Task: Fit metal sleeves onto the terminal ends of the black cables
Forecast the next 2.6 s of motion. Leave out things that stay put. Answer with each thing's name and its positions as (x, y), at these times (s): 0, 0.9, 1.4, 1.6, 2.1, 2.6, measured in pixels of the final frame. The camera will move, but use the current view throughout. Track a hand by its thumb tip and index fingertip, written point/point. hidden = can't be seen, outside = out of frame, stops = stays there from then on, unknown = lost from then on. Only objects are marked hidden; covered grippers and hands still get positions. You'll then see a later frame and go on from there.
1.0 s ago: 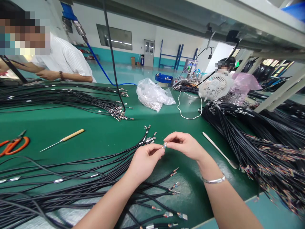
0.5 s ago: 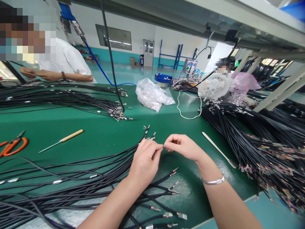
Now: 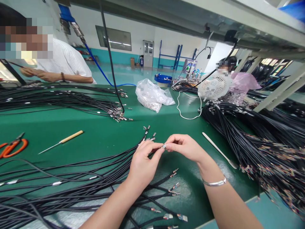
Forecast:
black cable with metal-sleeved end: (164, 146) (165, 149) (163, 150) (167, 156) (152, 144) hidden
black cable with terminal end: hidden hidden hidden hidden (173, 185) (159, 153)
left hand: (163, 149)/(165, 149) (164, 150)/(164, 152) (163, 149)/(165, 153) (167, 160)/(167, 164) (173, 181)/(175, 185) (159, 164)/(163, 167)
right hand: (166, 146)/(167, 148) (166, 150)/(167, 150) (166, 148)/(168, 149) (169, 153)/(169, 155) (157, 146)/(154, 147) (150, 152)/(150, 153)

